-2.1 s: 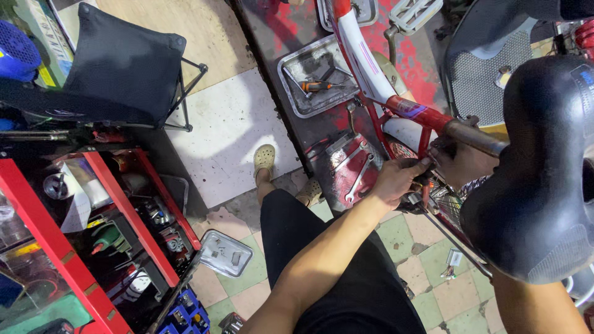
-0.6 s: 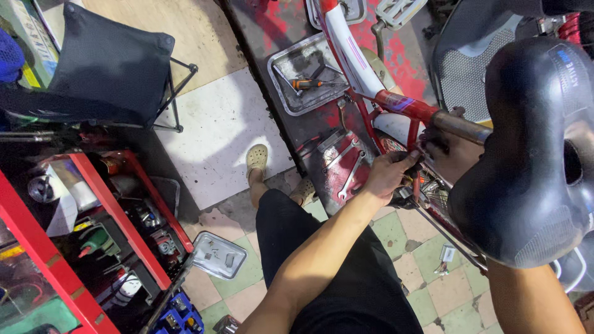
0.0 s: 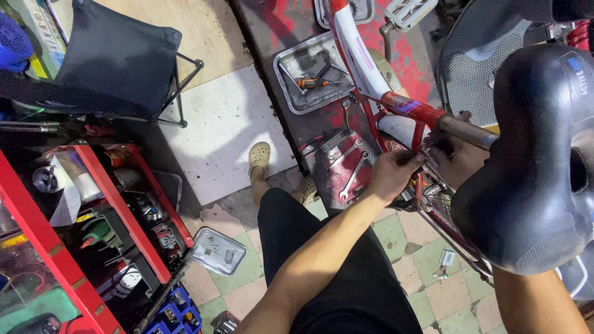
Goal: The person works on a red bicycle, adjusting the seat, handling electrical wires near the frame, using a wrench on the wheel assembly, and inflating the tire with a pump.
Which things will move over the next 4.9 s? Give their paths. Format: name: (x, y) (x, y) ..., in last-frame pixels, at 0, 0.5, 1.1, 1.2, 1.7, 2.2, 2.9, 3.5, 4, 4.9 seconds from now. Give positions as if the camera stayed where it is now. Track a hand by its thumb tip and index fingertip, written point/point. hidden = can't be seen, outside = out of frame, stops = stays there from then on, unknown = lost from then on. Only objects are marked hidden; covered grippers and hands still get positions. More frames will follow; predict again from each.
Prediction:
ratchet wrench with red and black handle: hidden hidden hidden hidden hidden hidden (290, 177) (289, 171) (333, 155) (369, 199)
steel socket extension bar: (291, 79) (291, 79) (291, 79) (291, 79) (291, 79) (291, 79) (291, 79) (305, 99) (323, 126) (399, 176)
orange and black screwdriver: (313, 83) (313, 83) (313, 83) (313, 83) (313, 83) (313, 83) (321, 100) (320, 124) stops
left hand: (424, 157)/(422, 164) (422, 163)/(421, 158) (417, 174)/(406, 177) (405, 210)/(394, 210) (357, 259)/(340, 243) (339, 171)/(347, 149) (322, 108)/(315, 108) (301, 79)/(301, 77) (315, 111)/(326, 113) (392, 150)/(411, 143)
right hand: (433, 152)/(440, 131) (432, 143)/(453, 123) (426, 143)/(447, 122) (425, 143)/(444, 122) (423, 152)/(436, 134) (326, 184)/(330, 175) (286, 173)/(289, 175) (283, 166)/(287, 167) (317, 152)/(344, 147) (368, 188)/(377, 193)

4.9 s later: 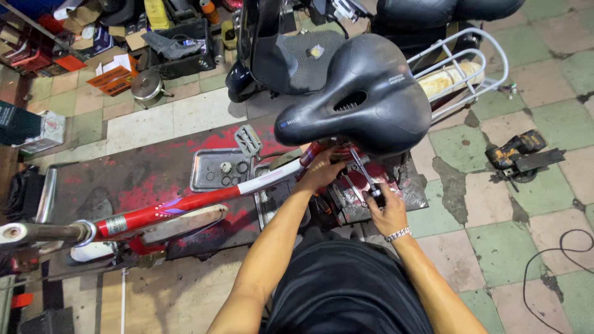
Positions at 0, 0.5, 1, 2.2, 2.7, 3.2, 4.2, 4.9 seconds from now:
ratchet wrench with red and black handle: (378, 196) (380, 197) (372, 197) (366, 202) (375, 199) (349, 204) (377, 201) (379, 198)
left hand: (344, 165)/(341, 149) (345, 162)/(347, 151) (344, 159)/(344, 149) (343, 159)/(340, 147) (343, 158)/(340, 145) (343, 159)/(342, 149) (345, 156)/(344, 149) (348, 143)/(343, 143)

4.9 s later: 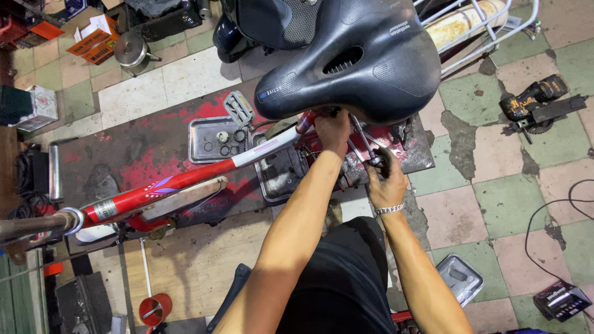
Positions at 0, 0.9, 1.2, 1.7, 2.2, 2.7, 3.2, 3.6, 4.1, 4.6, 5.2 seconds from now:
ratchet wrench with red and black handle: (381, 165) (362, 171) (382, 169) (376, 167) (352, 175) (355, 167) (354, 172) (354, 176) (364, 176) (361, 175) (369, 170)
left hand: (347, 106)/(342, 105) (341, 110)/(339, 108) (340, 108)/(339, 108) (342, 108)/(342, 109) (342, 110)/(338, 108) (343, 108)/(340, 109) (345, 107)/(342, 106) (317, 184)/(308, 182) (319, 166)/(316, 168) (329, 171)/(325, 173) (309, 169)/(306, 164)
right hand: (370, 166)/(381, 155) (389, 152)/(374, 159) (373, 166)/(383, 151) (368, 165)/(372, 157) (371, 161)/(368, 159) (362, 166)/(360, 163) (381, 156)/(373, 167) (385, 154)/(374, 163) (394, 154)/(380, 159) (392, 151)/(381, 158) (395, 146)/(385, 154)

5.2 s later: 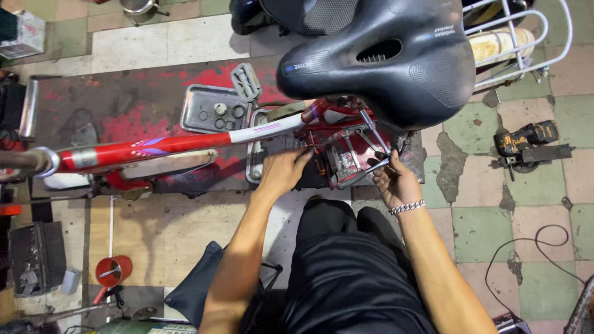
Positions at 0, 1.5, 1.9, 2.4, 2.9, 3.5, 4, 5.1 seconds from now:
ratchet wrench with red and black handle: (366, 173) (359, 175) (360, 173) (378, 172) (375, 175) (375, 174) (375, 174) (377, 219)
steel socket extension bar: (375, 133) (373, 135) (375, 132) (369, 138) (367, 139) (366, 139) (367, 138) (355, 194)
left hand: (307, 159)/(305, 153) (330, 125)/(328, 122) (337, 123)/(334, 123) (335, 120)/(342, 104) (336, 120)/(331, 119) (334, 123)/(329, 122) (332, 124)/(329, 121) (325, 143)/(320, 145)
right hand: (396, 154)/(385, 160) (393, 154)/(382, 160) (392, 155)/(382, 163) (366, 166)/(375, 155) (367, 169)/(373, 165) (365, 169)/(372, 163) (367, 168)/(374, 162) (363, 213)/(365, 215)

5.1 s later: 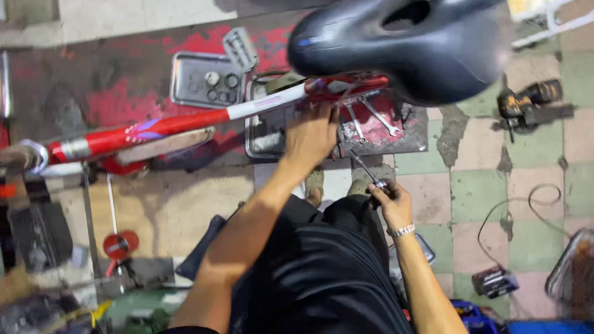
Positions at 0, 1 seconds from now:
ratchet wrench with red and black handle: (386, 191) (334, 181)
left hand: (335, 116)/(328, 119) (282, 130)/(275, 126)
right hand: (372, 186)/(374, 188) (328, 166)/(336, 175)

